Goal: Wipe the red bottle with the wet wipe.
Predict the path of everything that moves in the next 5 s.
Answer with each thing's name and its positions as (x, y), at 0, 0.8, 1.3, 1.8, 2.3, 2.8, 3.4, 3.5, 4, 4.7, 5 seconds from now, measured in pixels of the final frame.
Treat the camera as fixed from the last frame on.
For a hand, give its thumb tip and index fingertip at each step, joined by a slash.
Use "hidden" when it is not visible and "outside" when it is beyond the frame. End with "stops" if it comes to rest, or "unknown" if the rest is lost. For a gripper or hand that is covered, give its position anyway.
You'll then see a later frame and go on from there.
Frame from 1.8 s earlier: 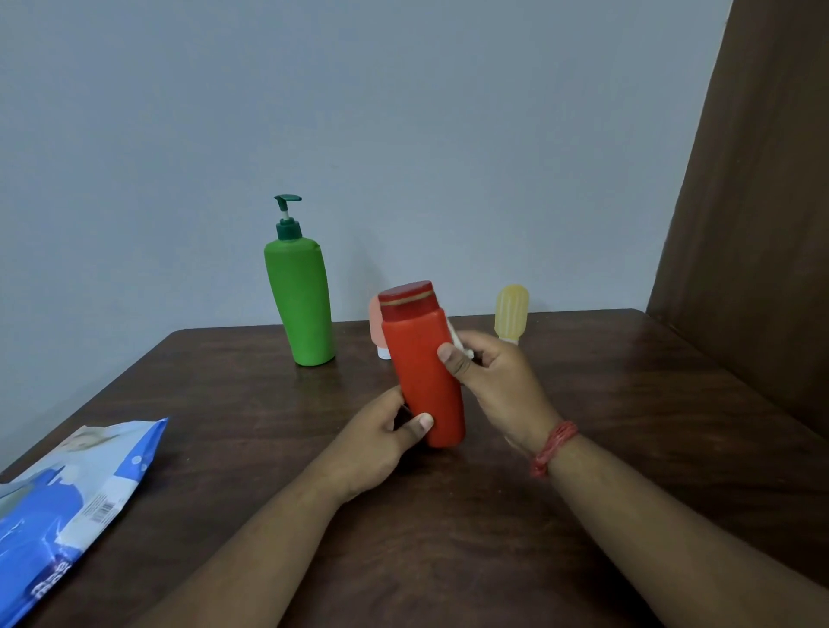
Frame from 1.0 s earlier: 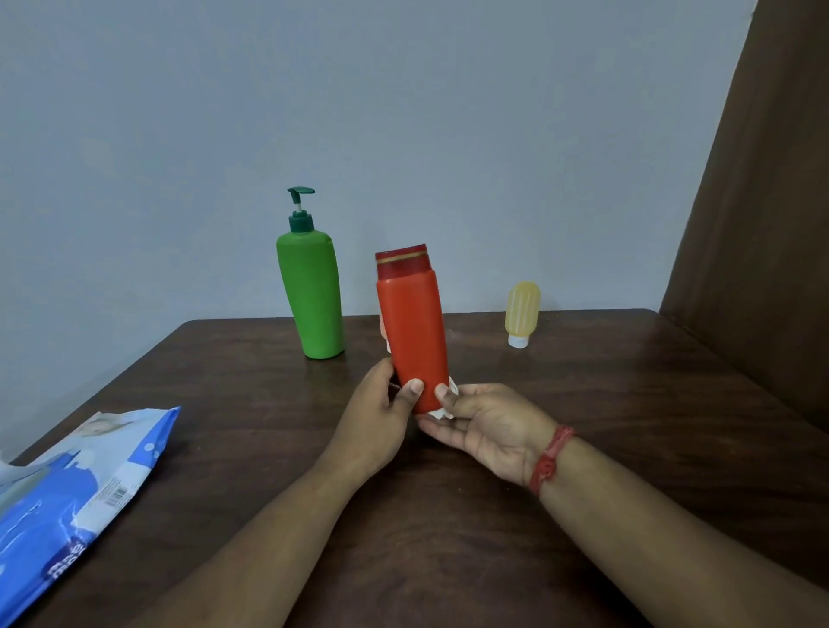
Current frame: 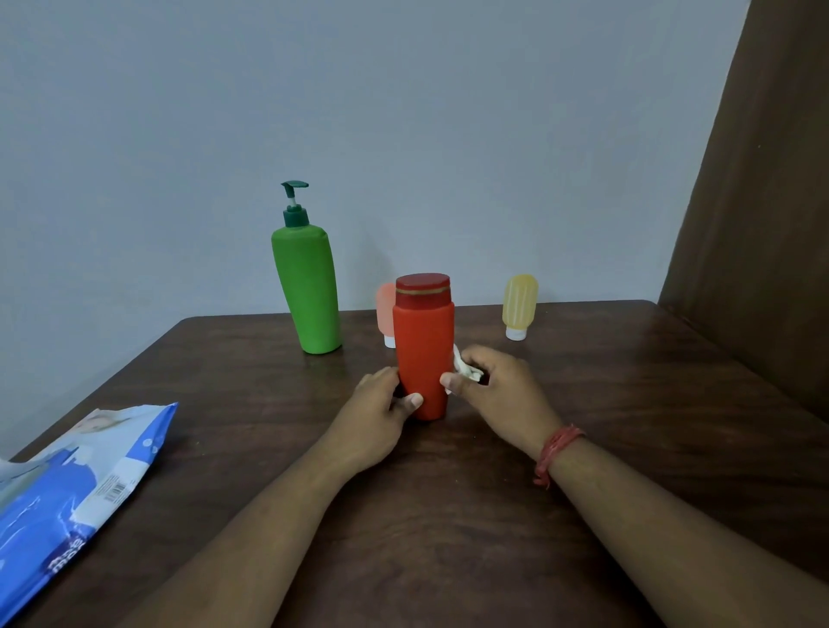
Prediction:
red bottle: (424, 346) (431, 344) (457, 327) (449, 327) (434, 326) (419, 321) (431, 308) (434, 307) (430, 317) (443, 325) (446, 330)
white wet wipe: (466, 368) (514, 329) (468, 338) (434, 346) (434, 379) (444, 360) (446, 367) (449, 365) (475, 363) (471, 355) (470, 368)
left hand: (419, 391)/(421, 375) (441, 412)/(423, 391) (466, 390)/(447, 353) (464, 403)/(452, 364) (460, 397)/(446, 364) (452, 383)/(436, 348) (464, 386)/(451, 349) (468, 384)/(453, 346) (465, 394)/(444, 345) (458, 402)/(444, 346) (452, 404)/(439, 348)
right hand: (442, 373)/(456, 381) (513, 329)/(510, 341) (482, 351)/(475, 339) (470, 385)/(443, 346) (465, 381)/(434, 377) (464, 371)/(449, 356) (448, 384)/(435, 382) (453, 371)/(436, 375) (490, 363)/(473, 359) (466, 348)/(473, 355) (464, 364)/(470, 369)

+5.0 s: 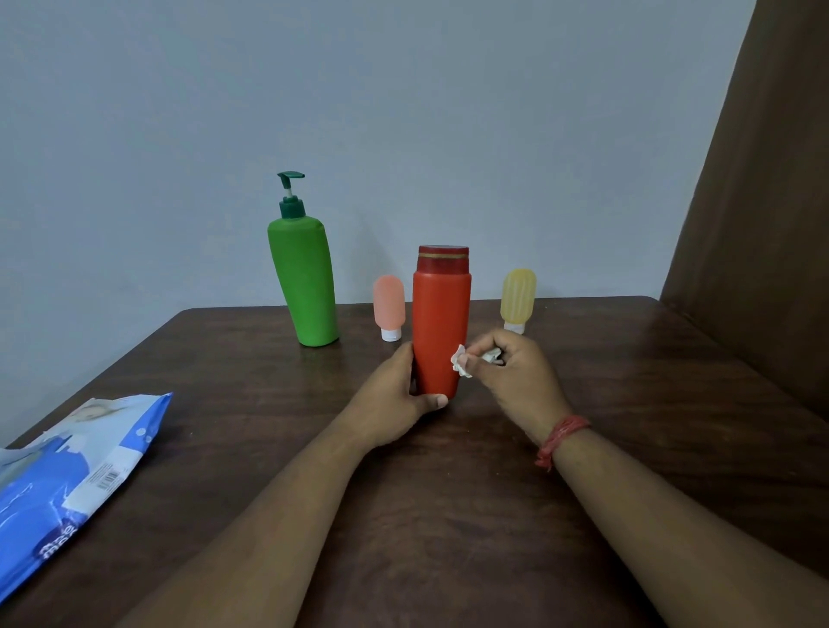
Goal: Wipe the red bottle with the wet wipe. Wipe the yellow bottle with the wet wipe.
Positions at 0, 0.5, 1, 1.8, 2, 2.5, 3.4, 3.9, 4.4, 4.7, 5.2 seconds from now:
red bottle: (440, 322) (431, 335) (463, 317) (463, 279) stops
small yellow bottle: (518, 300) (518, 300) (518, 300) (518, 300) (518, 300) (518, 300) (520, 300) (502, 331) (424, 371) (430, 371) (441, 372)
white wet wipe: (465, 361) (461, 377) (563, 321) (575, 314) (572, 315) (573, 315) (590, 311) (558, 317) (489, 353) (484, 357) (451, 360)
left hand: (447, 397)/(435, 341) (443, 406)/(428, 341) (470, 384)/(451, 336) (467, 333)/(447, 303) (463, 331)/(443, 302) (461, 329)/(442, 300) (530, 324)/(504, 306) (511, 361)/(493, 334) (434, 403)/(419, 370) (441, 405)/(426, 364) (451, 405)/(443, 372)
right hand: (460, 357)/(466, 362) (454, 371)/(463, 376) (560, 315)/(565, 318) (574, 310)/(579, 310) (571, 310)/(576, 310) (571, 308)/(576, 309) (591, 304)/(598, 306) (558, 312)/(563, 315) (496, 359)/(488, 349) (480, 358)/(485, 329) (477, 359)/(468, 345)

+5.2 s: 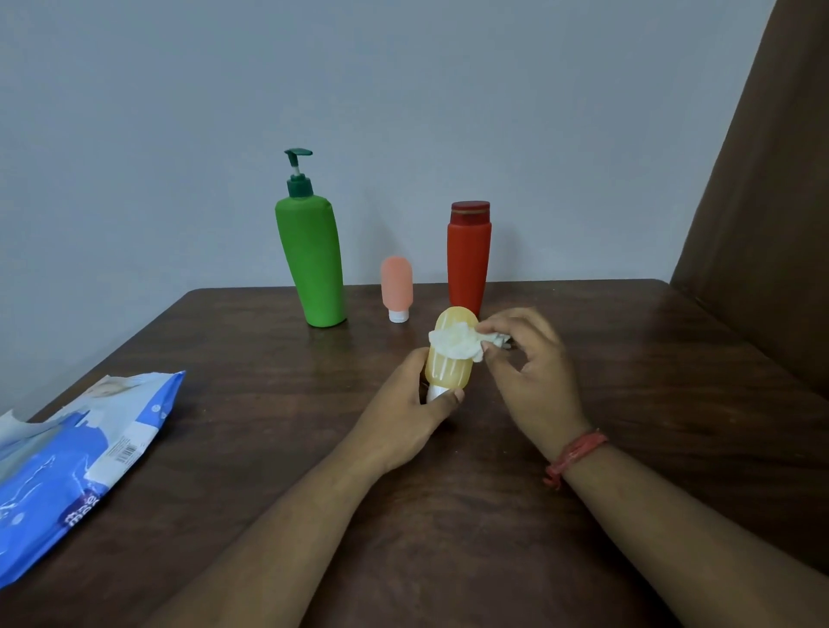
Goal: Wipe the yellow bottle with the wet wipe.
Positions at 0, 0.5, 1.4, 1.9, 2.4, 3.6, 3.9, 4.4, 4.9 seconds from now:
small yellow bottle: (451, 354) (454, 355) (455, 352) (457, 352) (447, 343) (440, 337) (452, 344) (459, 351) (476, 363)
white wet wipe: (460, 342) (471, 341) (472, 336) (478, 335) (458, 344) (454, 359) (462, 353) (460, 357) (506, 340)
left hand: (460, 387)/(452, 354) (470, 389)/(458, 360) (467, 386)/(460, 350) (470, 385)/(464, 350) (460, 377)/(458, 347) (454, 362)/(452, 345) (461, 376)/(461, 351) (465, 386)/(460, 332) (478, 401)/(477, 342)
right hand: (487, 342)/(477, 327) (484, 351)/(472, 328) (481, 354)/(474, 345) (489, 345)/(479, 326) (474, 365)/(461, 350) (466, 364)/(461, 359) (472, 354)/(470, 350) (471, 360)/(468, 355) (512, 328)/(508, 328)

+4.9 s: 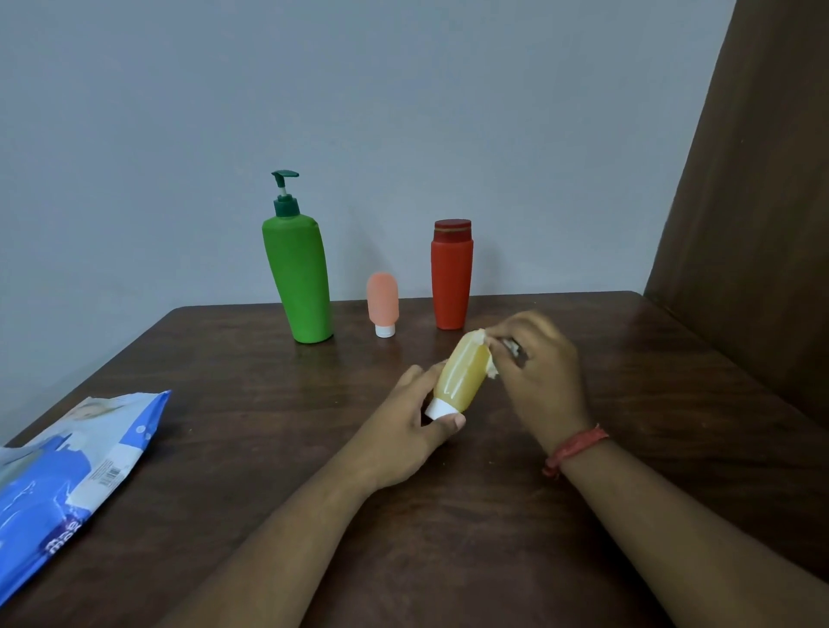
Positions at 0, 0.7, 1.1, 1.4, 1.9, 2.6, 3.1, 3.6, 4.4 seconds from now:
small yellow bottle: (460, 375) (459, 382) (454, 374) (450, 365) (449, 386) (445, 386) (448, 378) (446, 366) (444, 346)
white wet wipe: (488, 352) (479, 354) (470, 358) (463, 364) (457, 381) (448, 406) (473, 382) (461, 359) (446, 371)
left hand: (463, 412)/(461, 355) (455, 410)/(444, 369) (452, 401)/(426, 388) (448, 397)/(421, 385) (448, 405)/(424, 392) (436, 399)/(418, 388) (438, 402)/(422, 385) (444, 396)/(417, 386) (442, 388)/(412, 377)
right hand: (494, 341)/(490, 341) (486, 345)/(476, 342) (479, 357)/(470, 351) (472, 360)/(465, 355) (451, 395)/(440, 388) (454, 397)/(431, 385) (477, 365)/(463, 354) (469, 364)/(453, 352) (458, 372)/(447, 365)

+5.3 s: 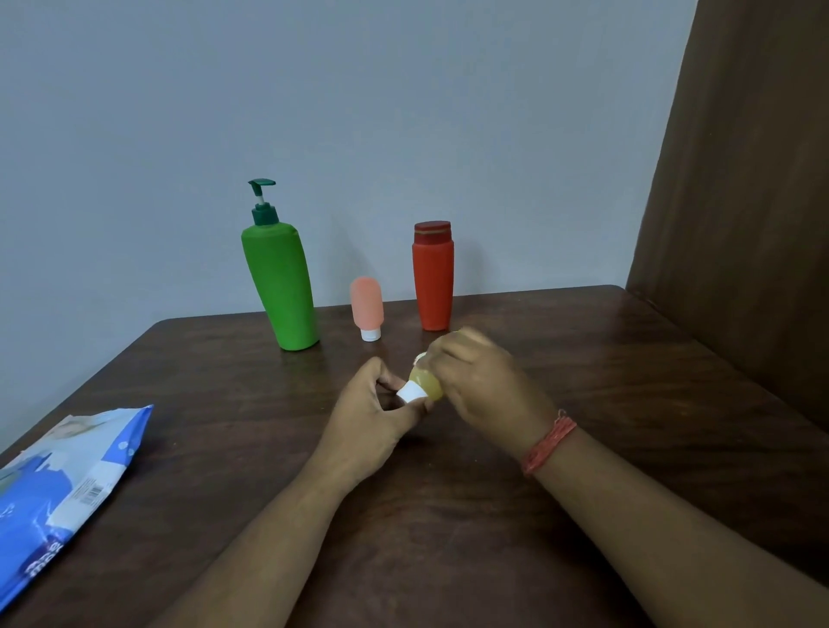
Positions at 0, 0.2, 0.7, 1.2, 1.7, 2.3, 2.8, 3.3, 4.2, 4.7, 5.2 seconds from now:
small yellow bottle: (431, 377) (446, 376) (422, 343) (404, 334) (423, 347) (452, 364) (425, 344) (401, 339) (428, 350) (415, 348) (421, 350)
white wet wipe: (422, 359) (474, 359) (428, 351) (415, 369) (437, 349) (469, 327) (449, 338) (428, 360) (457, 336) (425, 337) (432, 345)
left hand: (435, 405)/(401, 395) (438, 410)/(407, 397) (410, 379)/(391, 382) (413, 375)/(387, 379) (426, 390)/(399, 390) (444, 401)/(421, 393) (422, 382)/(406, 387) (409, 373)/(391, 383) (415, 381)/(418, 384) (413, 374)/(440, 380) (419, 371)/(440, 384)
right hand: (449, 382)/(426, 364) (484, 360)/(465, 336) (443, 373)/(426, 352) (430, 374)/(418, 366) (450, 358)/(441, 340) (486, 335)/(469, 319) (459, 346)/(450, 326) (436, 374)/(423, 337) (464, 343)/(463, 324) (432, 354)/(435, 355) (434, 360)/(431, 345)

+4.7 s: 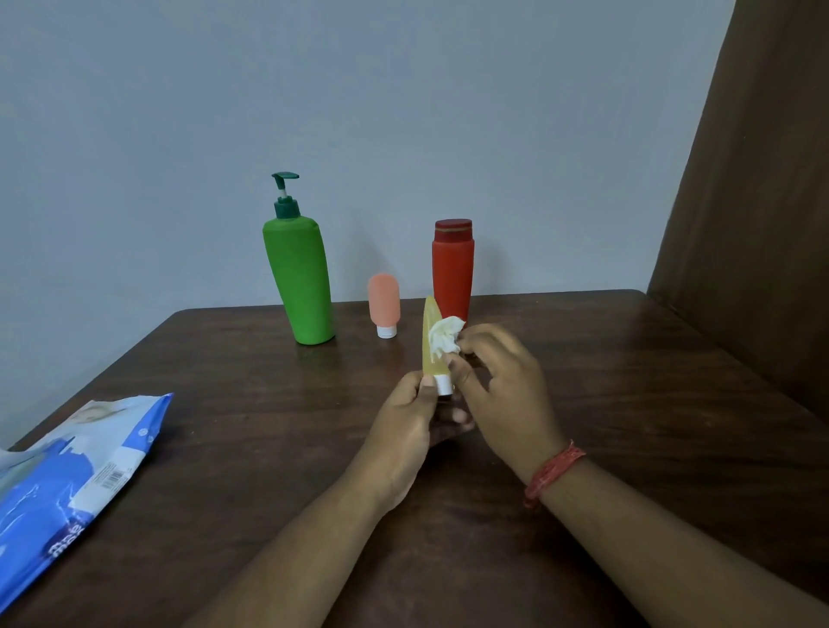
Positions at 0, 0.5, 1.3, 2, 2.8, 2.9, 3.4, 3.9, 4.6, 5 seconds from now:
small yellow bottle: (434, 347) (440, 349) (448, 351) (440, 347) (452, 352) (461, 357) (459, 352) (441, 344) (449, 350) (465, 363)
white wet wipe: (446, 337) (452, 344) (454, 356) (443, 373) (468, 347) (495, 331) (479, 337) (450, 365) (442, 366) (476, 331)
left hand: (432, 373)/(459, 380) (438, 370)/(459, 384) (438, 378)/(447, 390) (430, 378)/(437, 384) (437, 378)/(442, 384) (445, 381)/(450, 386) (441, 378)/(465, 397) (430, 374)/(462, 383) (435, 377)/(462, 394) (446, 379)/(466, 406)
right hand: (452, 354)/(455, 355) (454, 360)/(451, 344) (464, 360)/(462, 360) (448, 378)/(444, 375) (478, 346)/(471, 338) (501, 330)/(492, 323) (482, 344)/(476, 339) (457, 371)/(444, 354) (454, 379)/(443, 370) (485, 337)/(479, 333)

